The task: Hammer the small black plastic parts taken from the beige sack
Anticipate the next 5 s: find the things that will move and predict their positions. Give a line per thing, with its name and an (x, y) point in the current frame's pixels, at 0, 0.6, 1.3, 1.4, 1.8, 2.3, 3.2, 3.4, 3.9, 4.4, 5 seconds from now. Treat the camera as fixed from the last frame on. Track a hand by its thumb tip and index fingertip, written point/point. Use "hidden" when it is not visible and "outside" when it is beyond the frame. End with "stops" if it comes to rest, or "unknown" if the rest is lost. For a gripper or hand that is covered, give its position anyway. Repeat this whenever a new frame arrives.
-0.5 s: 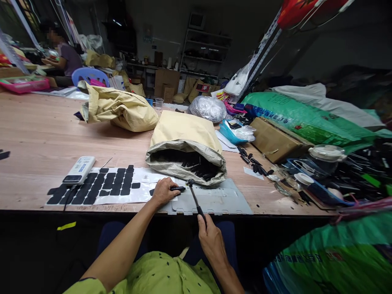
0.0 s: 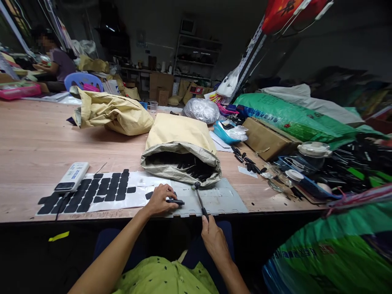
small hammer with black handle: (202, 204) (201, 204) (201, 203) (201, 204) (202, 204) (194, 206) (200, 206) stops
small black plastic part: hidden hidden (177, 158) (179, 171) (177, 191) (176, 191) (177, 192) (177, 193) (178, 214) hidden hidden
left hand: (178, 206)/(177, 202) (184, 188)/(185, 186) (177, 163)/(176, 165) (178, 174)/(177, 173) (175, 192)/(175, 189) (175, 193)/(175, 190) (175, 194)/(174, 191) (174, 195)/(174, 193) (177, 220)/(177, 215) (179, 188)/(179, 186) (167, 158)/(168, 158)
right hand: (205, 217)/(203, 221) (205, 218)/(203, 219) (205, 218)/(203, 219) (205, 218)/(203, 219) (205, 217)/(202, 221) (197, 219)/(194, 224) (203, 217)/(202, 219) stops

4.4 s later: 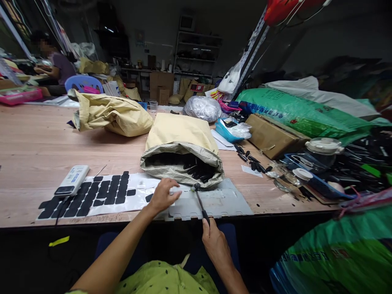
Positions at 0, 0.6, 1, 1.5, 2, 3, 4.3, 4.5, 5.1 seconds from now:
small hammer with black handle: (202, 207) (201, 207) (202, 207) (202, 207) (200, 208) (192, 208) (199, 206) stops
small black plastic part: hidden hidden (175, 168) (175, 191) (175, 192) (174, 193) hidden hidden hidden
left hand: (179, 191)/(180, 188) (167, 159)/(168, 159) (171, 171)/(174, 168) (177, 194)/(176, 189) (176, 195)/(176, 191) (176, 194)/(177, 191) (181, 209)/(178, 209) (176, 167)/(175, 167) (175, 174)/(174, 171)
right hand: (205, 221)/(204, 222) (205, 222)/(204, 222) (205, 221)/(204, 222) (205, 221)/(204, 222) (203, 221)/(200, 229) (196, 221)/(194, 223) (201, 219)/(201, 223) stops

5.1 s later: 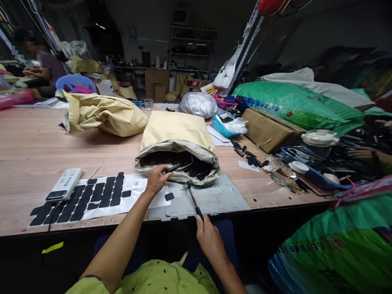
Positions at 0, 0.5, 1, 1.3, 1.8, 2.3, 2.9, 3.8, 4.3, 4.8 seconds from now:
small hammer with black handle: (195, 203) (195, 204) (188, 207) (186, 207) (198, 205) (198, 204) (197, 203) (198, 204) (197, 203) (191, 207)
small black plastic part: (173, 168) (173, 191) (171, 192) (170, 191) (173, 192) (176, 222) hidden hidden hidden hidden
left hand: (170, 173)/(169, 170) (171, 193)/(171, 190) (171, 193)/(171, 190) (171, 193)/(172, 190) (172, 194)/(171, 191) (174, 227)/(175, 220) (166, 169)/(166, 167) (169, 188)/(171, 184) (172, 191)/(173, 188) (172, 192)/(173, 189)
right hand: (199, 217)/(198, 220) (199, 217)/(197, 223) (193, 219)/(191, 223) (189, 220)/(188, 221) (201, 217)/(202, 218) (201, 216)/(201, 218) (201, 217)/(201, 218) (201, 216)/(201, 218) (201, 217)/(200, 218) (194, 220)/(192, 223)

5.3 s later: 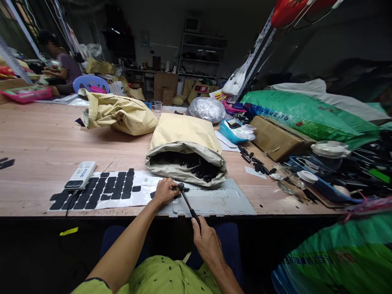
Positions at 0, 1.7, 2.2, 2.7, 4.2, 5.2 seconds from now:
small hammer with black handle: (190, 208) (204, 205) (205, 205) (204, 204) (195, 209) (204, 204)
left hand: (179, 191)/(181, 189) (159, 157)/(160, 157) unknown
right hand: (195, 219)/(194, 221) (207, 217)/(206, 218) (207, 218)/(206, 218) (207, 217)/(206, 216) (197, 219)/(195, 227) (207, 215)/(207, 220)

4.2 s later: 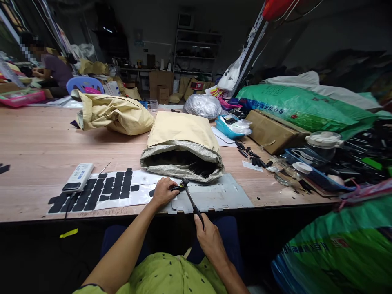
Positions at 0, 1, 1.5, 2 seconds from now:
small hammer with black handle: (194, 205) (203, 200) (203, 199) (206, 199)
small black plastic part: (177, 189) (178, 186) (184, 236) hidden
left hand: (178, 190)/(178, 187) (178, 187)/(177, 187) (178, 233)/(179, 233) (166, 253)/(164, 249)
right hand: (196, 215)/(195, 222) (206, 210)/(207, 215) (206, 210)/(207, 215) (209, 207)/(204, 216)

